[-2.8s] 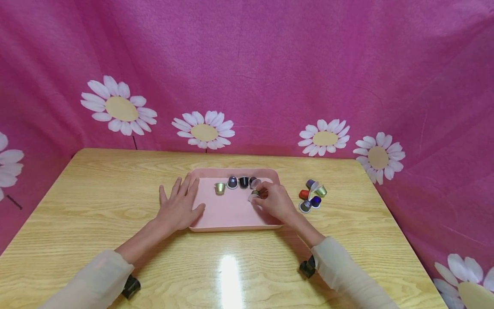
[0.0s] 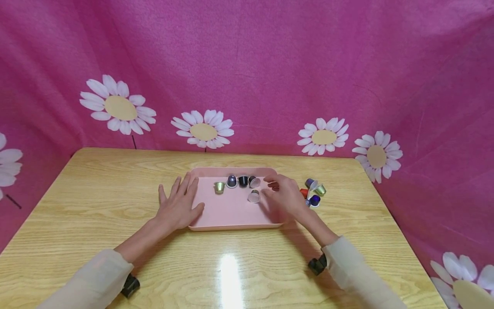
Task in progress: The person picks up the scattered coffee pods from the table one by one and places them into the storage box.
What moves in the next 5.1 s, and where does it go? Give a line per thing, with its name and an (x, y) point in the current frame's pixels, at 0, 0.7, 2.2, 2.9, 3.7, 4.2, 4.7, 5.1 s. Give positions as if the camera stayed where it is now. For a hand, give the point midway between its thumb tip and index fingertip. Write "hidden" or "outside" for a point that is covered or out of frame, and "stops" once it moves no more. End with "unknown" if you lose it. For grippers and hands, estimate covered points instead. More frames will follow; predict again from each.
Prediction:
light green coffee pod: (320, 190) (320, 190) (320, 190) (320, 189) (320, 189) (321, 188) (322, 182) (309, 177)
right hand: (266, 184) (296, 178) (324, 186) (322, 187) (321, 187) (323, 185) (322, 181) (309, 177)

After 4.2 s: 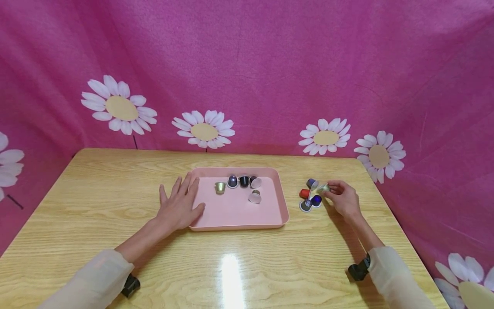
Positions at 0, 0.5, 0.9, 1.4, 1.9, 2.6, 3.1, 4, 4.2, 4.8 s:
light green coffee pod: (323, 189) (323, 182) (311, 178) (292, 177) (275, 178) (257, 182) (252, 183) (248, 185) (247, 186) (246, 190)
right hand: (325, 186) (323, 181) (311, 177) (293, 177) (277, 177) (261, 182) (255, 183) (250, 185) stops

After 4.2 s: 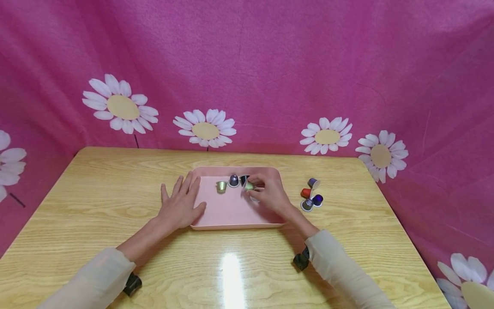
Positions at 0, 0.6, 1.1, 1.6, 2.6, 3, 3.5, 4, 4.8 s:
right hand: (250, 186) (249, 188) (249, 191) (250, 191) (252, 187) (264, 180) (291, 173) (310, 170) (317, 179)

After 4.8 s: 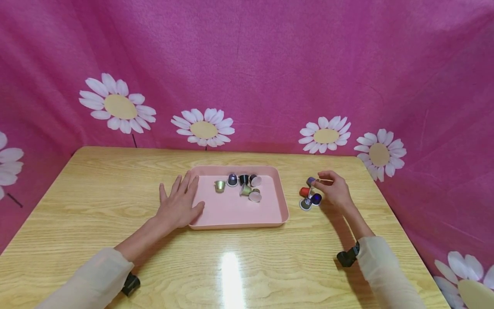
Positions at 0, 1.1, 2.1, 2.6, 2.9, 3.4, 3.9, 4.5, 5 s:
lavender-blue coffee pod: (312, 182) (312, 181) (313, 173) (301, 171) (290, 172) (271, 174) (252, 181) (235, 187) (232, 189)
right hand: (315, 178) (315, 180) (315, 173) (304, 171) (293, 172) (275, 175) (257, 182) (241, 188) (237, 189)

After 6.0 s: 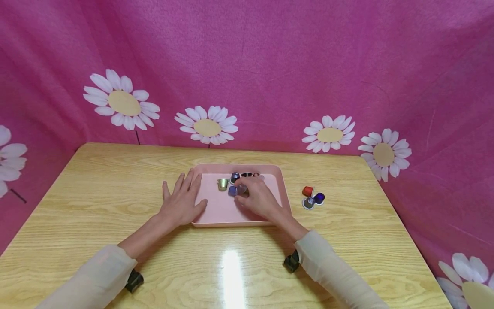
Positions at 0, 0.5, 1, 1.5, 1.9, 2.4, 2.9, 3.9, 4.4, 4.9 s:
shiny dark blue coffee pod: (320, 198) (320, 198) (320, 198) (320, 198) (320, 198) (320, 198) (319, 198) (322, 195) (322, 189) (311, 185)
right hand: (239, 190) (242, 187) (259, 179) (285, 178) (305, 179) (319, 187) (320, 194) (323, 193) (323, 187) (313, 184)

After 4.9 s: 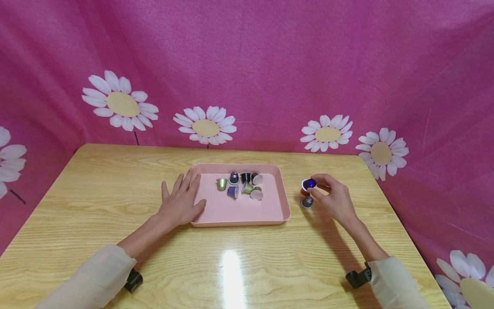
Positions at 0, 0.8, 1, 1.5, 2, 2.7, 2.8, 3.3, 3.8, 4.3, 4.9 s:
shiny dark blue coffee pod: (309, 185) (282, 188) (274, 191) (261, 201) (259, 203) stops
right hand: (311, 183) (284, 187) (277, 190) (264, 199) (261, 201) (258, 201) stops

